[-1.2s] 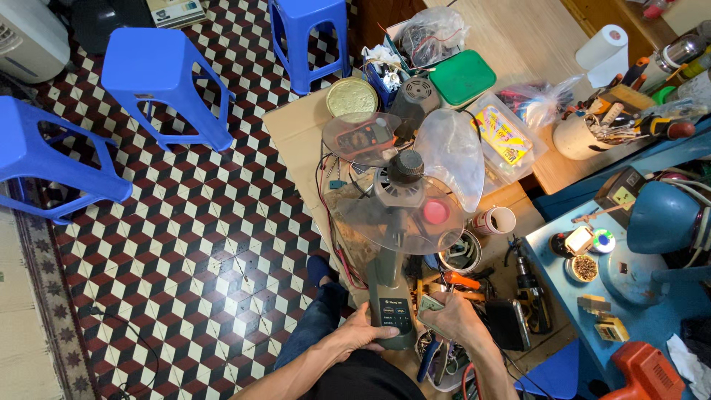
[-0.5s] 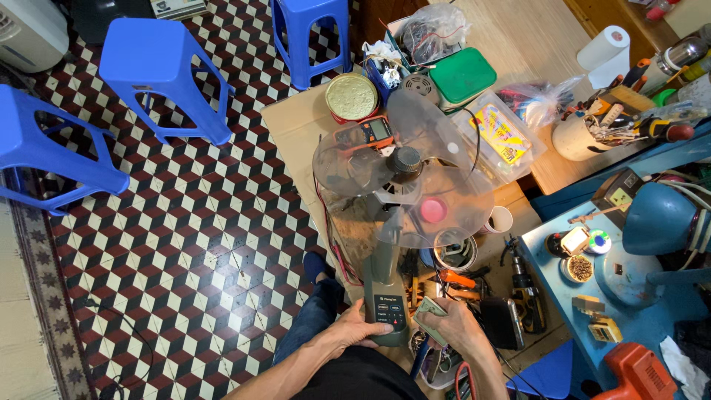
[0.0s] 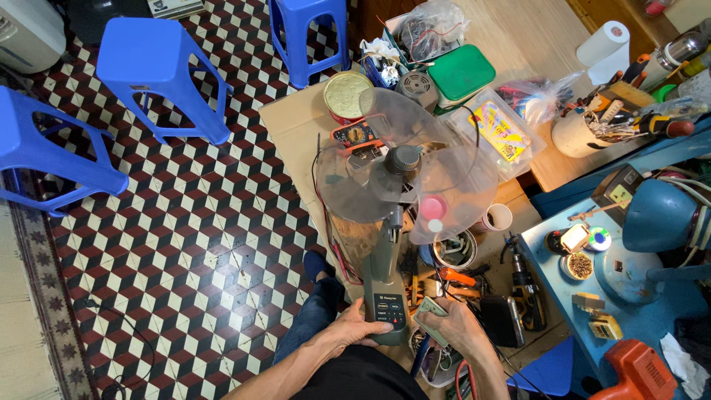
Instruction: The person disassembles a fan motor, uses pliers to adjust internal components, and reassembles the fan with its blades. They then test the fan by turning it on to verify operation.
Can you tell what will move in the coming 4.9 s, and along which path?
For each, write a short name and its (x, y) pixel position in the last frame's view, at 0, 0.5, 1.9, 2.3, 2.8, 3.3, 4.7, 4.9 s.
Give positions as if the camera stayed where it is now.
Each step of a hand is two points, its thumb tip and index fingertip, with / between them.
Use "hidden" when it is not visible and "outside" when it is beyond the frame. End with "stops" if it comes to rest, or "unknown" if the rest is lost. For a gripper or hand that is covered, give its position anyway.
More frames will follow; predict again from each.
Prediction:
right hand: (420, 314)/(422, 318) (419, 314)/(421, 317) (415, 310)/(415, 314) (415, 312)/(415, 314) (414, 312)/(414, 314) (413, 312)/(413, 315) (410, 310)/(410, 310) (411, 311)/(410, 308)

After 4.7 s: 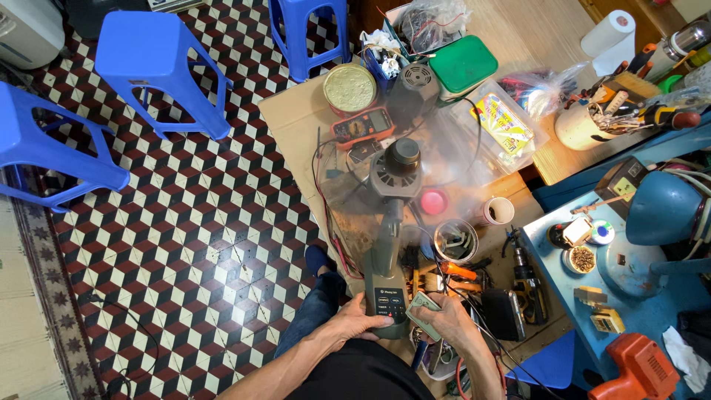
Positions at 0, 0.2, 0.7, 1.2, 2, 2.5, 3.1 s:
small gray remote control: (424, 312) (423, 312) (429, 322) (430, 342) (429, 328) stops
left hand: (391, 321)/(364, 293) (391, 320)/(364, 294) (392, 325)/(370, 298) (388, 332)/(373, 307) (387, 327)/(373, 302) stops
right hand: (412, 308)/(411, 307) (413, 308)/(412, 305) (418, 317)/(418, 320) (420, 335)/(419, 333) (419, 321)/(419, 320) (422, 318)/(418, 324) (426, 319)/(422, 318)

